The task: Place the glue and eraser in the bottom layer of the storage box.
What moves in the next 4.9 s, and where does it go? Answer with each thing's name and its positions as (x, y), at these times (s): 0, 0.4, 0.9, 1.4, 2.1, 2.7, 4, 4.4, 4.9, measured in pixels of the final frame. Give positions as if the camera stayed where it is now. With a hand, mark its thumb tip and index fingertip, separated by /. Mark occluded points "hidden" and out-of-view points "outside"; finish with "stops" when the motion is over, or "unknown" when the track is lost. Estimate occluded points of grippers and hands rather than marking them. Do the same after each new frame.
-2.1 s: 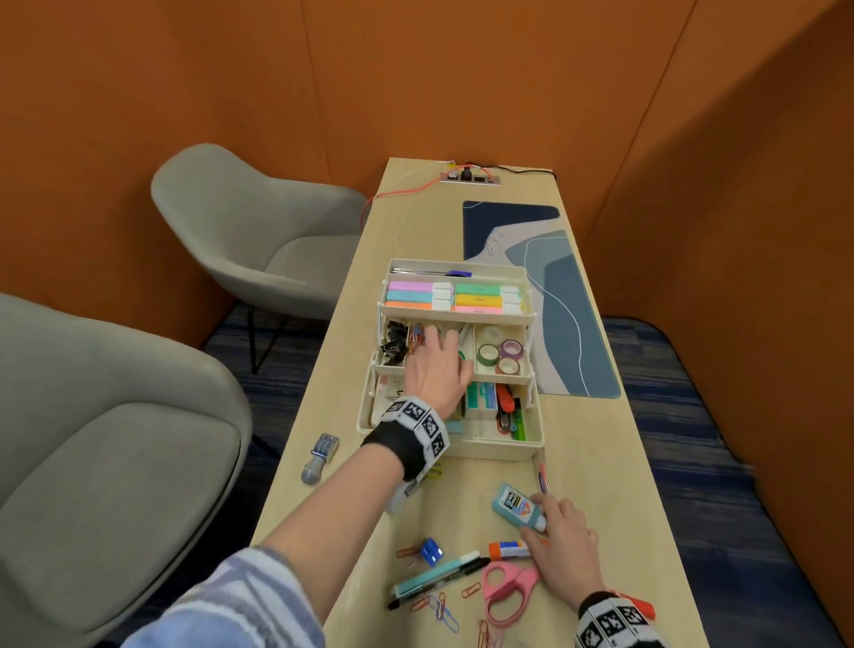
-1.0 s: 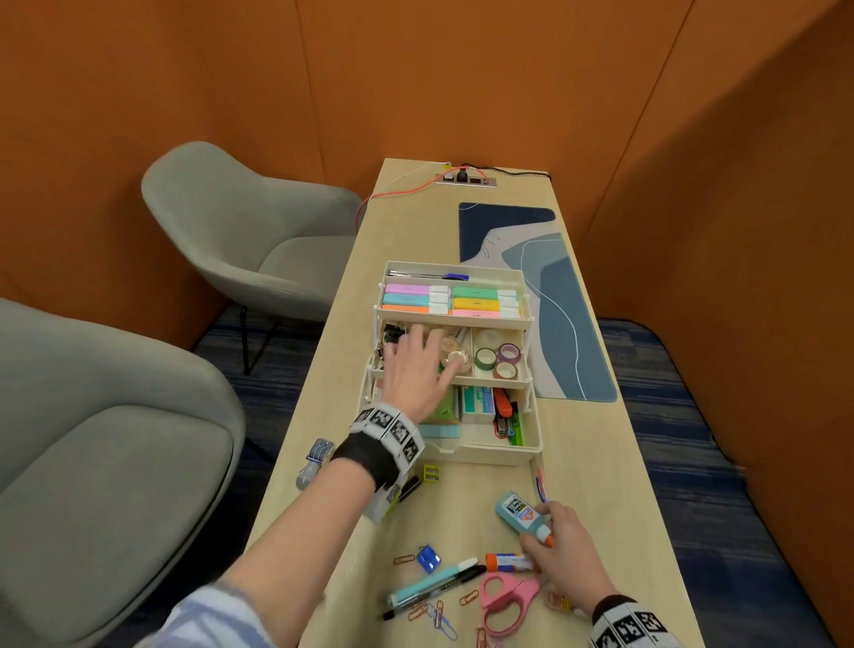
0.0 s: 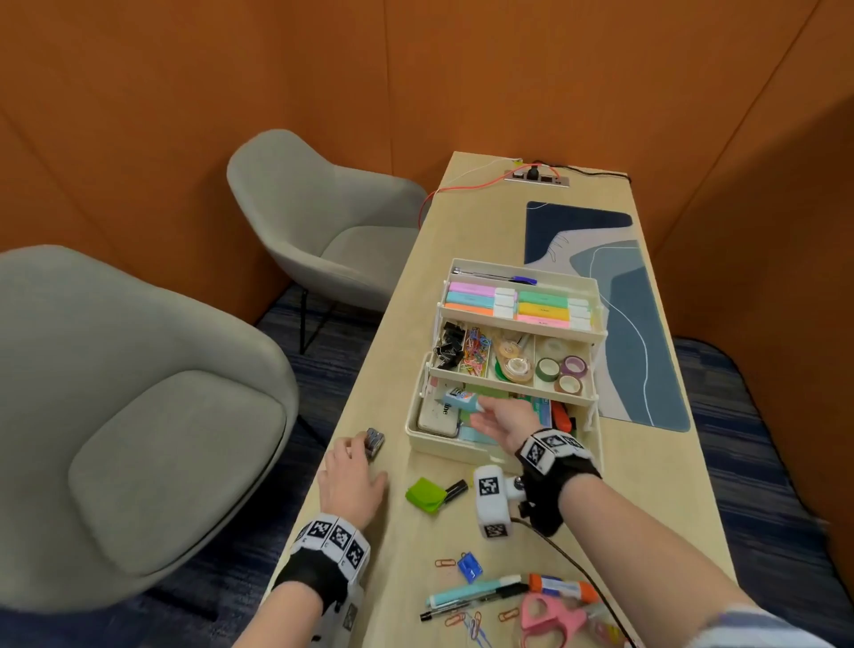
light blue glue bottle: (462, 399) (449, 387) stops
grey date stamp: (371, 445) (374, 444) (361, 455) (453, 426) (436, 426) (436, 426) (455, 406) (454, 405) (483, 420)
small white and purple box: (347, 565) (347, 565) (347, 565) (347, 565) (345, 573) (436, 407) (453, 430) stops
left hand: (385, 468)/(364, 432) (366, 457)/(365, 431) (364, 463)/(361, 431) (440, 417)/(460, 403) (379, 408)/(389, 395) (325, 474)/(339, 462) (447, 434)/(448, 423) (460, 445)/(446, 427) (466, 436)/(443, 442)
right hand: (475, 403)/(476, 407) (467, 407)/(461, 387) (491, 463)/(478, 457) (537, 565)/(521, 567) (375, 587)/(335, 566) (447, 410)/(447, 384) (475, 400)/(470, 404) (448, 415)/(455, 405) (497, 394)/(493, 397)

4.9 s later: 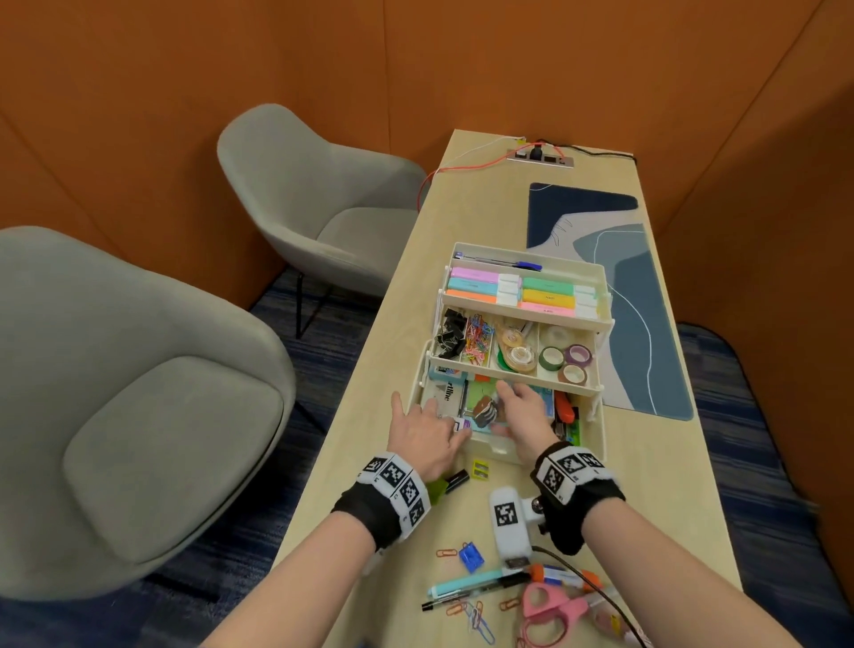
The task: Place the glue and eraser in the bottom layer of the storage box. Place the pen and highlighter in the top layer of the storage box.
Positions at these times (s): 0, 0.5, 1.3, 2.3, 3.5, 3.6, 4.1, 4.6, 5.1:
grey date stamp: (486, 410) (433, 399) (451, 407) stops
yellow-green pencil sharpener: (480, 469) (479, 469) (477, 469) (544, 371) (589, 276) stops
blue pencil sharpener: (471, 557) (471, 557) (471, 557) (483, 510) hidden hidden (574, 273) stops
left hand: (469, 426)/(444, 432) (391, 473)/(394, 467) (436, 500)/(441, 491) (486, 511)/(487, 506) (570, 247)/(571, 247) (566, 253)/(572, 249) (565, 265)/(567, 266) (562, 265)/(573, 271) (568, 265)/(573, 263)
right hand: (500, 384)/(495, 386) (448, 399)/(431, 384) (483, 464)/(462, 449) (539, 379)/(534, 357) (602, 289)/(588, 274) (604, 290)/(590, 275) (626, 320)/(617, 307) (635, 380)/(625, 369) (649, 420)/(637, 401)

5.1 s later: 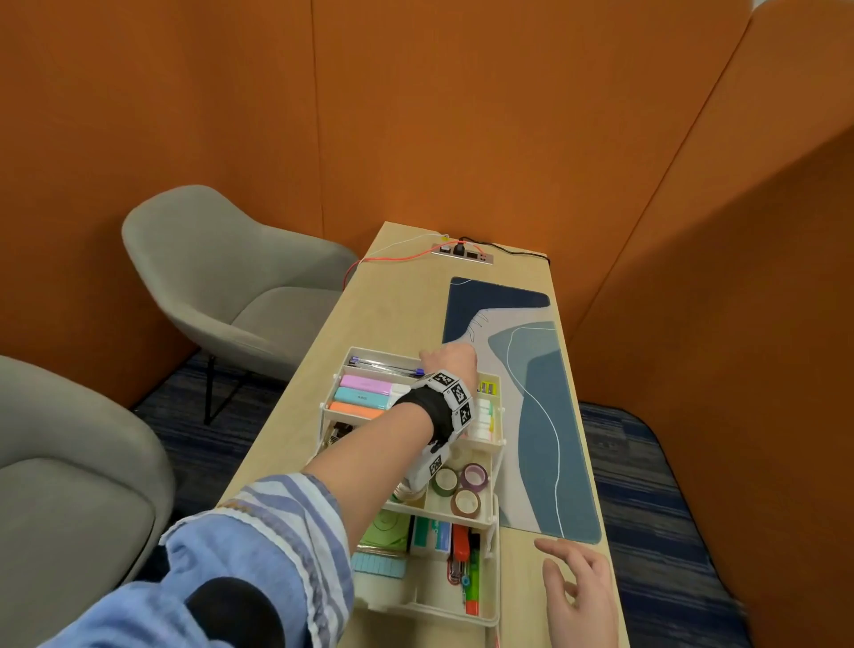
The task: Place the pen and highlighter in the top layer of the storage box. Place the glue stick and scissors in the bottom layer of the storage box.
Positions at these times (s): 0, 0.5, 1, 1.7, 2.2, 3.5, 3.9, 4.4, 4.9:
clear pen with blue cap: outside outside outside (518, 627) (428, 369) hidden hidden hidden hidden
teal highlighter and black pen: outside outside outside outside (291, 579) (407, 373) (392, 372) stops
glue stick with orange ends: outside outside outside outside outside outside outside outside (382, 575)
left hand: (465, 375)/(471, 372) (466, 379)/(472, 367) outside outside (276, 617)/(271, 611) (384, 384)/(395, 366) outside outside outside
right hand: (541, 563)/(524, 545) (567, 611)/(546, 593) outside/(506, 646) outside (464, 385)/(453, 376) (493, 638)/(471, 621) outside outside (399, 571)/(392, 566)

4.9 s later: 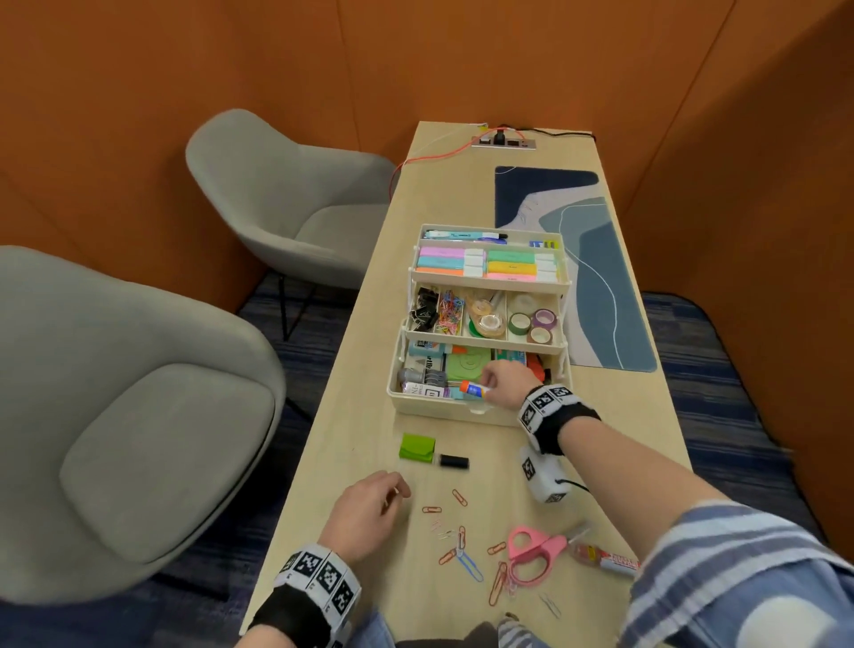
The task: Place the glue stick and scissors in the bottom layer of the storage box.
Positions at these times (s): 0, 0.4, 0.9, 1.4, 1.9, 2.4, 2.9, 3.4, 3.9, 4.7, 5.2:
small black cylinder: (454, 461) (457, 462) (503, 375) hidden hidden hidden hidden hidden hidden hidden hidden
red glue tube: (610, 561) (610, 561) (610, 561) (601, 552) (518, 369) (467, 389) (490, 392) stops
lime green mini stapler: (418, 448) (418, 448) (418, 448) (418, 448) (418, 448) (418, 448) (421, 448) (417, 459) (471, 357) (470, 369) (474, 370)
pink scissors: (539, 550) (539, 550) (539, 550) (539, 550) (539, 550) (539, 550) (531, 557) (528, 532) (559, 492) (585, 433) (557, 404)
left hand: (398, 491)/(409, 491) (439, 456)/(449, 443) (498, 381)/(495, 379) (474, 400)/(476, 394) (461, 381)/(465, 372) (410, 482)/(420, 477) (409, 442)/(418, 418) (412, 461)/(416, 452) (455, 355)/(469, 356) (451, 371)/(467, 365) (466, 362)/(477, 351)
right hand: (489, 391)/(482, 388) (492, 388)/(477, 380) (596, 521)/(575, 503) (609, 564)/(592, 544) (537, 382)/(509, 359) (485, 378)/(471, 372) (540, 552)/(529, 527) (543, 539)/(548, 537) (573, 516)/(571, 515) (569, 455)/(588, 419) (557, 412)/(567, 398)

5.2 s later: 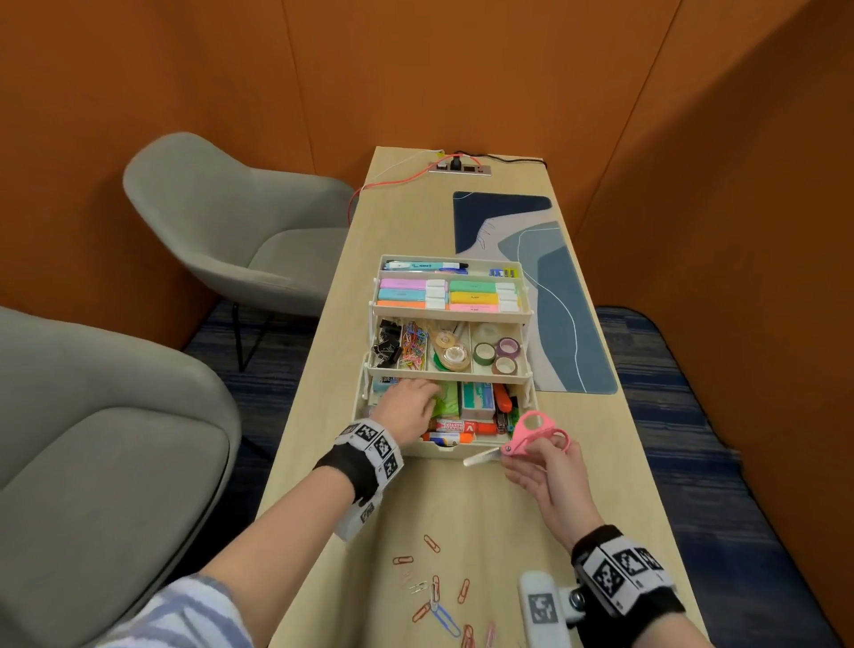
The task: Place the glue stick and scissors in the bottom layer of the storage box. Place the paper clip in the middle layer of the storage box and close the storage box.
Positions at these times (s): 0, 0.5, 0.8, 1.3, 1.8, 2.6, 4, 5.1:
pink scissors: (526, 438) (497, 421) (498, 418) (485, 431) (493, 431) stops
bunch of red paper clips: (435, 588) (435, 588) (435, 588) (435, 588) (446, 588) (433, 566) hidden (415, 326)
red paper clip: hidden hidden hidden hidden hidden hidden (524, 521) (482, 491)
left hand: (432, 398)/(443, 385) (389, 464)/(401, 448) (366, 497)/(382, 483) (387, 537)/(395, 526) (433, 587)/(425, 580) (390, 570)/(390, 539) (456, 570)/(482, 562) (420, 332)/(418, 328)
right hand: (526, 448)/(535, 432) (519, 409)/(504, 420) (531, 421)/(518, 427) (503, 410)/(511, 422) outside (466, 558)/(459, 533) (526, 536)/(520, 530) (483, 506)/(477, 503)

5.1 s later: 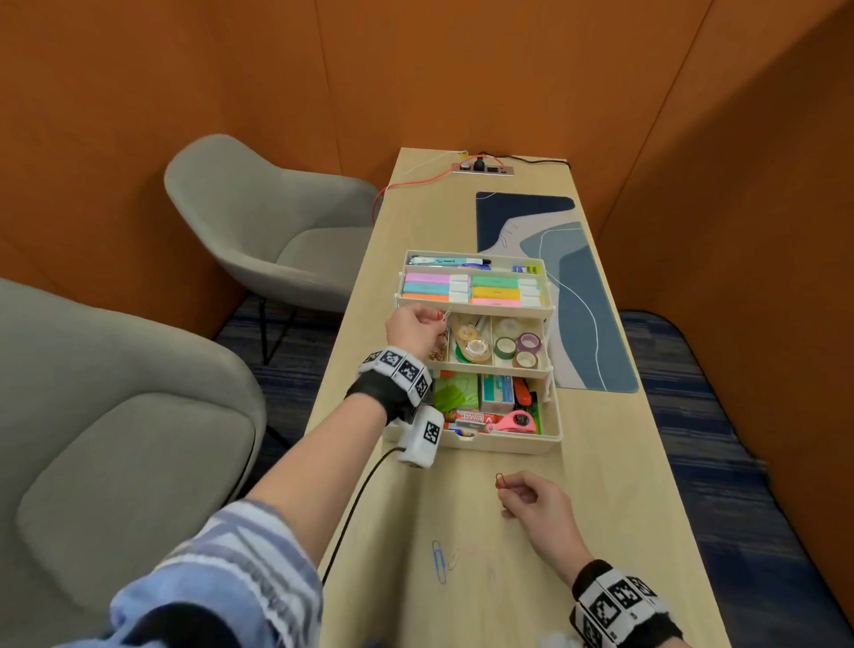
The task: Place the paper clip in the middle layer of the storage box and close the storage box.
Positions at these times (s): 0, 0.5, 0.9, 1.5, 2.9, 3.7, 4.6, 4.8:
bunch of red paper clips: (439, 318) (438, 332) stops
red paper clip: (500, 480) (489, 459) (440, 327) hidden hidden hidden hidden hidden
large blue paper clip: (439, 561) (439, 561) (439, 561) (442, 576) (421, 576) (377, 515) hidden hidden
left hand: (443, 324)/(442, 320) (427, 329)/(435, 326) (386, 420)/(395, 417) (428, 582)/(428, 591) (404, 597)/(419, 575) (369, 531)/(368, 530) (436, 350)/(432, 345) (450, 527)/(454, 514)
right hand: (502, 495)/(496, 490) (489, 469)/(484, 464) (443, 331)/(447, 327) (490, 582)/(477, 534) (507, 602)/(482, 558) (418, 548)/(408, 533) (471, 529)/(470, 529) (500, 524)/(498, 522)

